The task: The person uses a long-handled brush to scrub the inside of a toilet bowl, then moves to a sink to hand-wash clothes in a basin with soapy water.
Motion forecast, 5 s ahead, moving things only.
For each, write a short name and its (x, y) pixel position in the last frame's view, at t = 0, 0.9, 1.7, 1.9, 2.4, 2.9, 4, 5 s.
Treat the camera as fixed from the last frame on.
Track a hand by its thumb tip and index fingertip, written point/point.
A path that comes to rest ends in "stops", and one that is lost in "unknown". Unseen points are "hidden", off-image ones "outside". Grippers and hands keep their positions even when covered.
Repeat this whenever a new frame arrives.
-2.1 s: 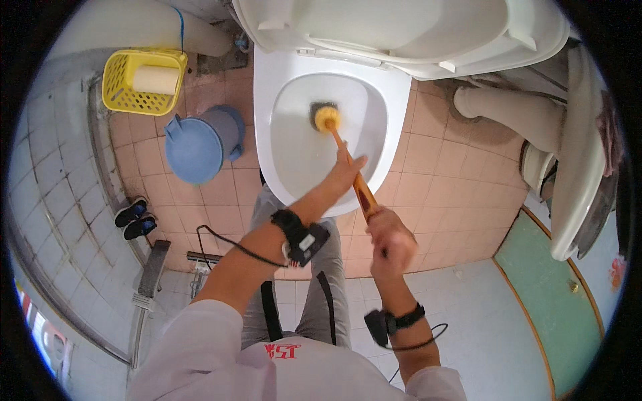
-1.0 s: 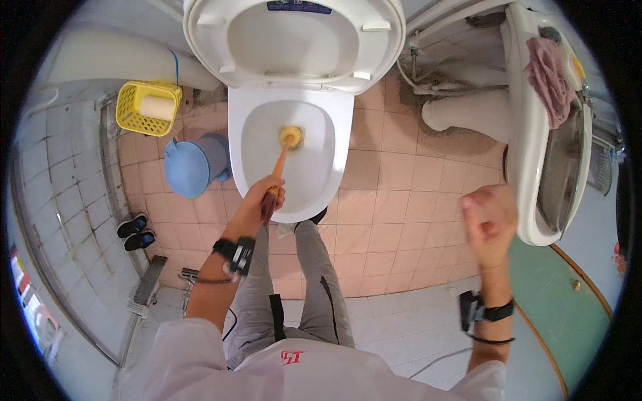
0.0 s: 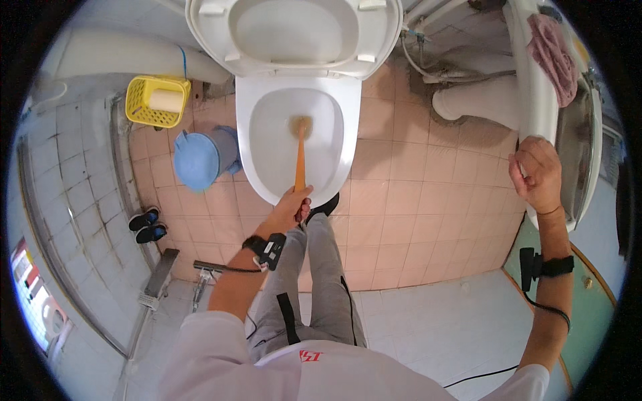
orange toilet brush: (300, 167) (298, 166) (289, 161) (284, 158) (281, 157) (273, 149) (291, 121) (291, 121)
left hand: (305, 187)/(303, 191) (304, 189)/(300, 187) (279, 201)/(277, 185) (278, 195)/(276, 179) (274, 188)/(274, 179) (245, 178)/(255, 155) (270, 118)/(293, 122) (302, 114)/(323, 117)
right hand: (517, 156)/(522, 158) (515, 156)/(521, 155) (512, 157)/(519, 159) (515, 158)/(519, 157) (513, 158)/(518, 158) (513, 160)/(517, 156) (509, 158)/(516, 157) (504, 162)/(512, 164)

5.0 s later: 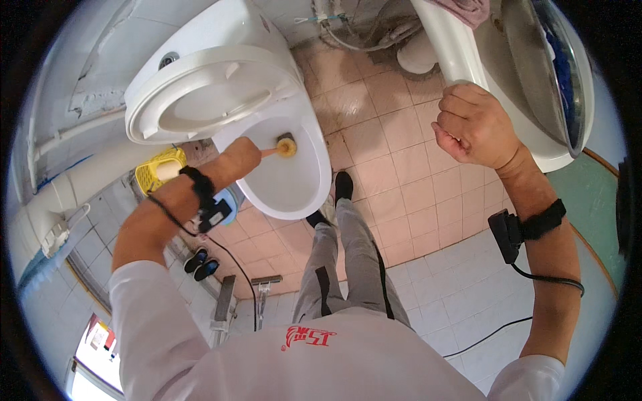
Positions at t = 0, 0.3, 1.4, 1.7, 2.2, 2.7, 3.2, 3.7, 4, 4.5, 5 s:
orange toilet brush: (264, 153) (266, 146) (262, 151) (256, 156) (262, 167) (276, 179) (280, 187) (288, 172) (285, 180) (295, 171) (293, 164)
left hand: (270, 144)/(289, 137) (272, 139)/(293, 131) (244, 160)/(265, 149) (234, 168)/(251, 155) (250, 197)/(253, 176) (280, 213)/(278, 194) (288, 206)/(287, 200) (304, 177)/(306, 182) (301, 186)/(308, 192) (320, 185)/(316, 186) (320, 172)/(319, 175)
right hand: (444, 126)/(454, 126) (442, 126)/(452, 127) (452, 123)/(460, 120) (465, 129)/(464, 121) (463, 125)/(461, 120) (463, 122)/(461, 117) (461, 120)/(464, 117) (431, 115)/(428, 110) (290, 194)/(298, 202) (302, 187)/(302, 203) (303, 177)/(305, 190)

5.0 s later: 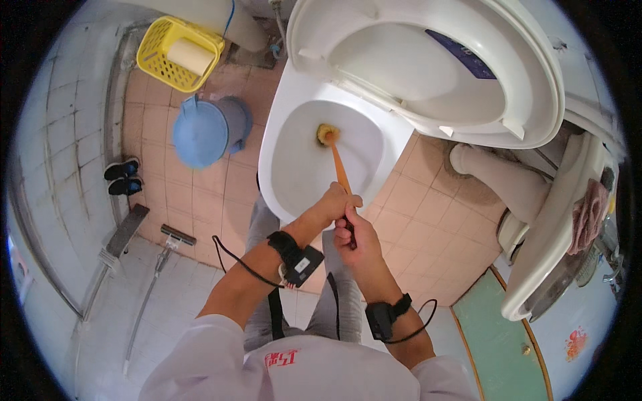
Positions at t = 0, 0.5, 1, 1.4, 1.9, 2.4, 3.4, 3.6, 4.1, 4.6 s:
orange toilet brush: (341, 175) (338, 185) (326, 173) (324, 171) (323, 171) (321, 164) (352, 165) (362, 179) (349, 169) (336, 156)
left hand: (359, 203)/(346, 199) (358, 218)/(342, 210) (339, 205)/(332, 198) (335, 196)/(329, 193) (331, 194)/(326, 196) (330, 186)/(324, 188) (372, 192)/(366, 191) (384, 199)/(379, 205) (371, 189)/(366, 197) (344, 144)/(353, 151)
right hand: (352, 202)/(344, 215) (343, 223)/(339, 235) (315, 213)/(320, 219) (306, 209)/(315, 208) (293, 218)/(304, 219) (292, 209)/(302, 204) (353, 194)/(360, 199) (368, 217)/(374, 223) (356, 203)/(360, 206) (345, 167)/(344, 162)

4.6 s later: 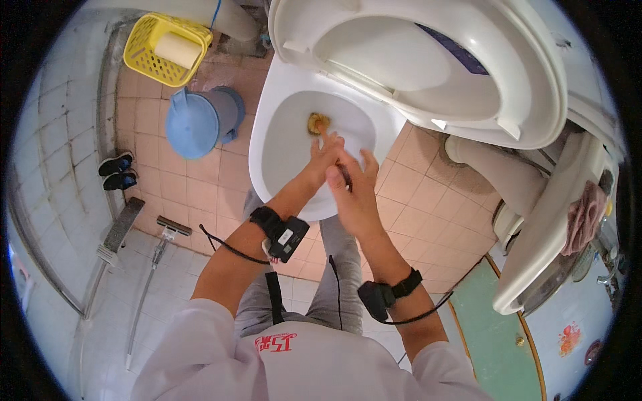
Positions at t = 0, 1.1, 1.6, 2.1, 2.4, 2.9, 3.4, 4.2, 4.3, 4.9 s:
orange toilet brush: (330, 148) (332, 126) (338, 141) (331, 142) (334, 148) (330, 138) (328, 133) (305, 134) (293, 137) (277, 112)
left hand: (338, 137)/(348, 143) (354, 118)/(351, 118) (362, 131)/(361, 136) (352, 138)/(350, 139) (356, 150)/(354, 148) (352, 136)/(348, 137) (348, 129)/(347, 134) (318, 142)/(319, 141) (305, 142)/(308, 141) (223, 111)/(247, 109)
right hand: (337, 162)/(337, 157) (355, 94)/(348, 121) (366, 114)/(354, 141) (353, 134)/(341, 153) (356, 144)/(346, 170) (354, 121)/(342, 149) (347, 112)/(339, 139) (260, 138)/(278, 154) (235, 146)/(258, 155) (297, 176)/(309, 158)

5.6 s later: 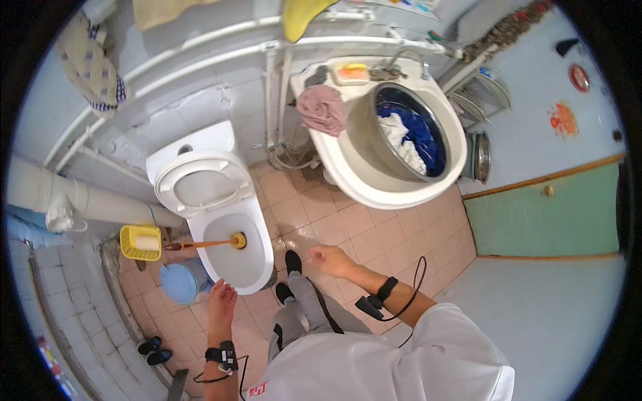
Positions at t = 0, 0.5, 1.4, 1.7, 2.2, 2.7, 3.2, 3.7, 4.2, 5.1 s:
white garment: (401, 142) (401, 142) (401, 142) (401, 142) (393, 149) (404, 157) (391, 163) (402, 157) (389, 151) (393, 156)
dark blue garment: (419, 134) (419, 134) (419, 134) (419, 134) (419, 134) (422, 143) (409, 154) (417, 138) (399, 142) (404, 138)
left hand: (222, 285)/(222, 280) (254, 245)/(275, 242) (383, 149)/(359, 143) (363, 155)/(354, 144) (381, 145)/(361, 129) (405, 154)/(399, 139) (383, 143)/(376, 137) (403, 158)/(396, 138) (375, 127)/(370, 123) (380, 131)/(371, 130)
right hand: (310, 261)/(311, 252) (395, 239)/(393, 229) (434, 155)/(436, 154) (436, 162)/(437, 158) (428, 133)/(426, 118) (414, 147)/(410, 140) (386, 141)/(383, 133) (413, 156)/(406, 139) (381, 122)/(379, 124) (386, 127)/(385, 125)

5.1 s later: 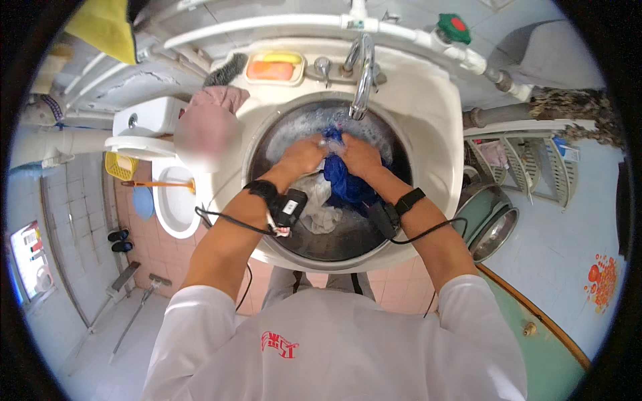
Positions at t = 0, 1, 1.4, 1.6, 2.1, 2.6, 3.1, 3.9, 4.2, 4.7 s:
white garment: (315, 192) (309, 190) (314, 207) (310, 201) (315, 177) (314, 202) (313, 185) (314, 181) (304, 205) (318, 200)
dark blue garment: (347, 175) (353, 196) (351, 210) (346, 197) (349, 179) (349, 196) (347, 180) (350, 183) (348, 200) (359, 193)
left hand: (322, 151)/(319, 142) (314, 177)/(305, 149) (324, 191)/(318, 175) (321, 205)/(318, 180) (322, 143)/(310, 137) (325, 203)/(324, 171) (318, 166)/(308, 146) (311, 157)/(304, 141) (308, 217)/(315, 178) (312, 183)/(312, 161)
right hand: (333, 149)/(342, 143) (349, 194)/(364, 168) (338, 194)/(350, 174) (334, 202)/(346, 177) (335, 147)/(347, 132) (337, 190)/(343, 165) (336, 167)/(350, 153) (335, 141)/(342, 140) (340, 210)/(349, 175) (329, 175)/(333, 160)

